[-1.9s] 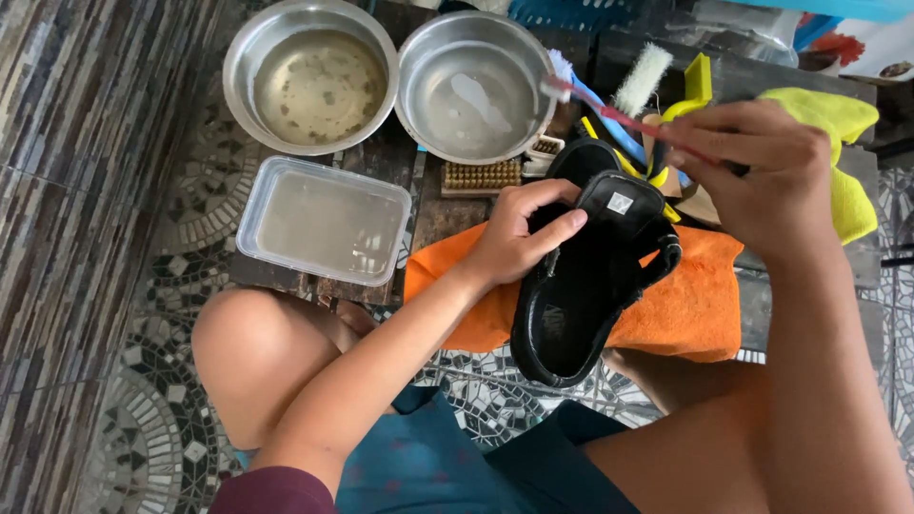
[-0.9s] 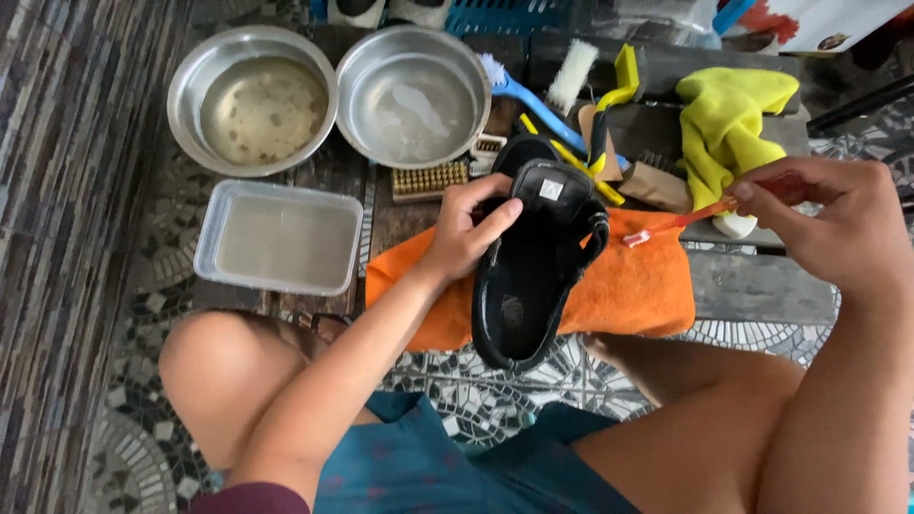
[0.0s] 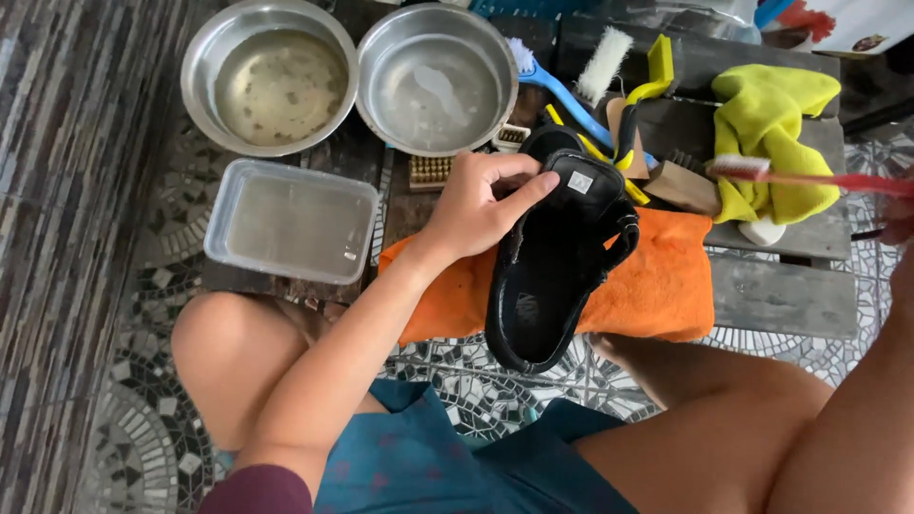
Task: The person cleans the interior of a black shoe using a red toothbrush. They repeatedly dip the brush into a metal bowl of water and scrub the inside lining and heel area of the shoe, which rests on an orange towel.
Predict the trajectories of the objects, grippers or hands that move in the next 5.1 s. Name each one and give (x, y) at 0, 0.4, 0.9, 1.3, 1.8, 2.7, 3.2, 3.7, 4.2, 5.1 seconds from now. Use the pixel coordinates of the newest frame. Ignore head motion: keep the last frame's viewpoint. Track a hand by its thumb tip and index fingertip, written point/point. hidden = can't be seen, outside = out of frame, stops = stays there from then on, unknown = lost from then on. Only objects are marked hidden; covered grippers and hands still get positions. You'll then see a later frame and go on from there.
black shoe: (557, 250) (552, 249) (542, 248) (552, 245) (550, 247) (551, 246) (552, 246) (550, 246) (556, 248) (545, 234)
red toothbrush: (704, 206) (665, 200) (559, 204) (587, 169) (638, 137) (669, 103) (667, 98) (652, 95) (801, 144) (674, 234)
left hand: (555, 179)/(547, 203) (553, 175)/(555, 197) (546, 179)/(553, 202) (543, 180)/(541, 208) (537, 186)/(550, 195) (540, 187)/(567, 175) (540, 187)/(568, 172) (539, 185)/(567, 173) (555, 228)/(570, 197) (511, 241)/(534, 219)

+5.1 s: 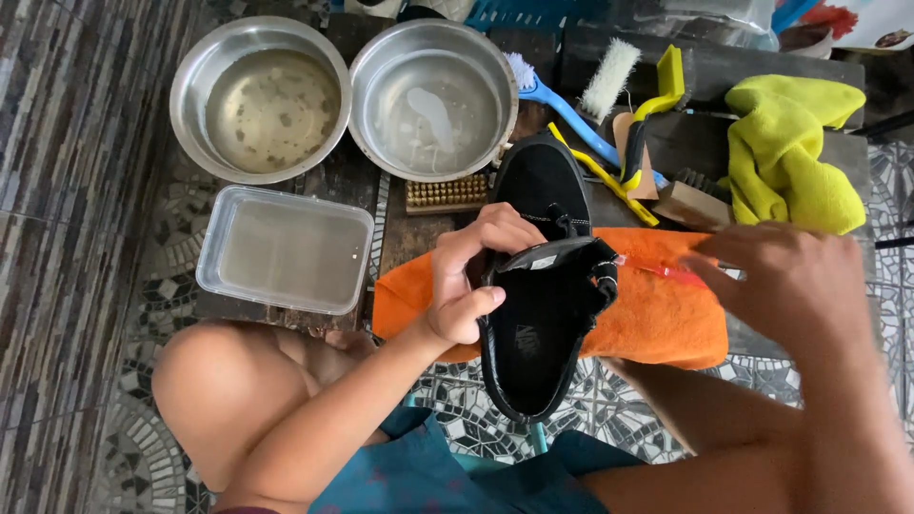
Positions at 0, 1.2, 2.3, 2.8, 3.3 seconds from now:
black shoe: (543, 278) (536, 293) (537, 294) (537, 296) (543, 299)
yellow brush with black grip: (648, 109) (648, 109) (649, 94) (714, 99) (797, 220)
right hand: (678, 258)/(690, 251) (601, 161)/(607, 146) (627, 100)/(676, 46) (734, 79)/(744, 1) outside/(840, 146)

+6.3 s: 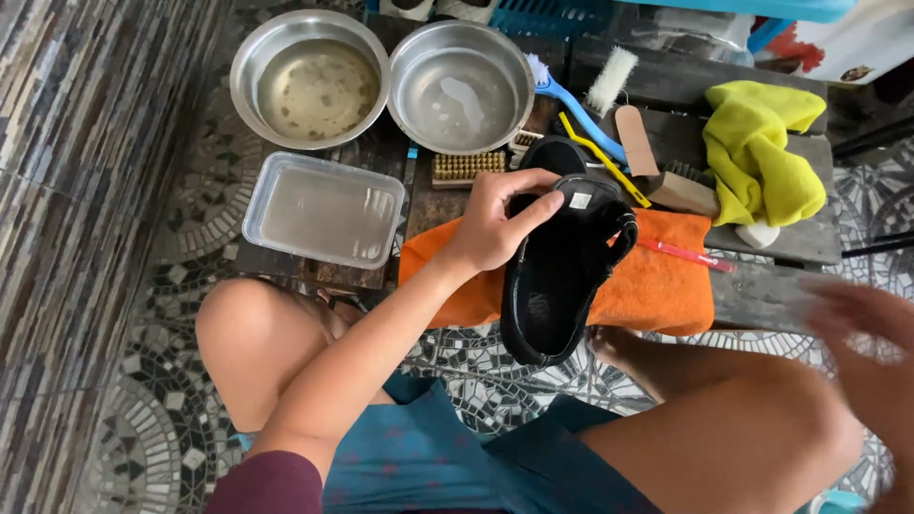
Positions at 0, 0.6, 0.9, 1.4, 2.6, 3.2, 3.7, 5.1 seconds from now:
red toothbrush: (683, 254) (683, 254) (715, 179) (643, 187) (640, 190) (636, 191) (635, 200) (650, 198)
left hand: (560, 195)/(575, 194) (553, 173)/(539, 216) (551, 174)/(526, 216) (547, 173)/(524, 217) (546, 178)/(522, 219) (546, 181)/(540, 214) (547, 188)/(561, 209) (550, 185)/(555, 216)

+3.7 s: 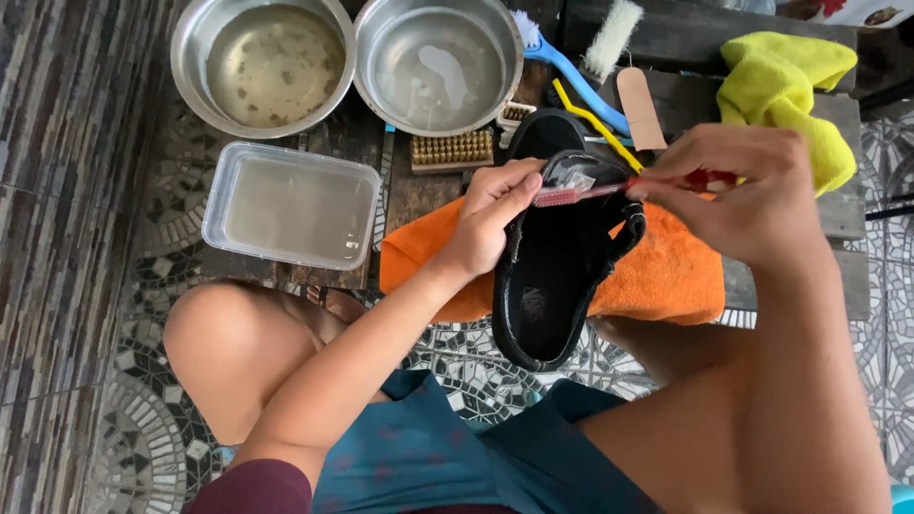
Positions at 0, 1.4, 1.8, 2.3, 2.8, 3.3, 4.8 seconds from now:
red toothbrush: (640, 186) (658, 180) (689, 158) (650, 174) (667, 162) (659, 166) (655, 155)
left hand: (537, 174)/(554, 197) (541, 171)/(548, 205) (542, 172)/(570, 189) (542, 171)/(572, 185) (541, 172)/(575, 183) (543, 171)/(573, 181) (541, 169)/(580, 165)
right hand: (631, 179)/(652, 182) (655, 184)/(675, 175) (674, 165)/(700, 154) (650, 162)/(673, 169) (657, 153)/(687, 159) (660, 147)/(679, 159) (659, 138)/(671, 161)

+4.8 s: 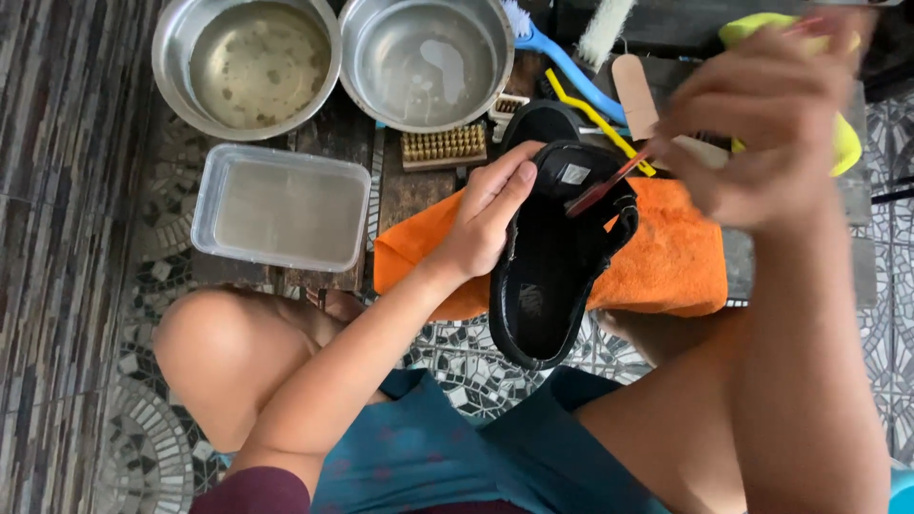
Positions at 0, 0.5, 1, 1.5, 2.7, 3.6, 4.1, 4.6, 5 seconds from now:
red toothbrush: (651, 148) (646, 149) (667, 137) (634, 149) (680, 152) (667, 157) (632, 155) (637, 156) (626, 153)
left hand: (534, 165)/(574, 160) (533, 166)/(573, 158) (533, 168)/(568, 159) (533, 169)/(571, 154) (533, 167)/(568, 167) (534, 170)/(568, 171) (533, 170)/(564, 174) (539, 170)/(516, 212) (540, 171)/(569, 172)
right hand: (655, 130)/(669, 153) (658, 127)/(661, 143) (662, 120)/(685, 129) (647, 121)/(657, 146) (674, 149)/(691, 151) (660, 158)/(682, 169) (634, 159)/(649, 169) (637, 157)/(656, 170) (629, 154)/(646, 162)

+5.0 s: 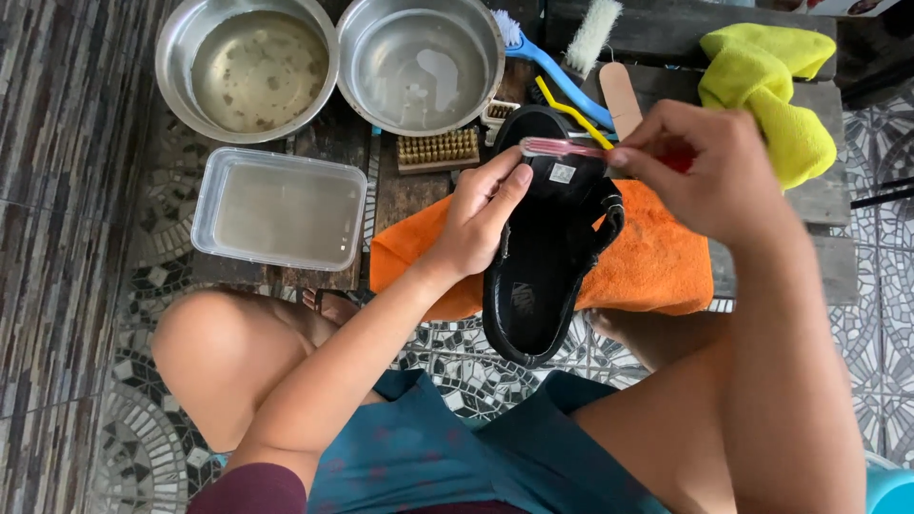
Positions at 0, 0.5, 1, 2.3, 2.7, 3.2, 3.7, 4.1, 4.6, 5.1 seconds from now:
red toothbrush: (611, 154) (633, 161) (663, 161) (654, 154) (648, 154) (624, 157) (612, 163) (606, 177) (657, 146) (640, 171)
left hand: (528, 171)/(557, 172) (530, 171)/(561, 171) (530, 170)/(559, 174) (529, 170)/(548, 190) (529, 169)/(561, 175) (521, 172)/(555, 156) (495, 168)/(567, 155) (500, 170)/(570, 156) (532, 171)/(565, 154) (528, 168)/(563, 156)
right hand: (614, 156)/(630, 163) (630, 163)/(650, 173) (656, 164)/(678, 173) (636, 156)/(667, 155) (630, 154)/(654, 159) (613, 154)/(641, 158) (606, 151)/(628, 162) (598, 172)/(622, 175) (636, 148)/(668, 145) (636, 158)/(654, 167)

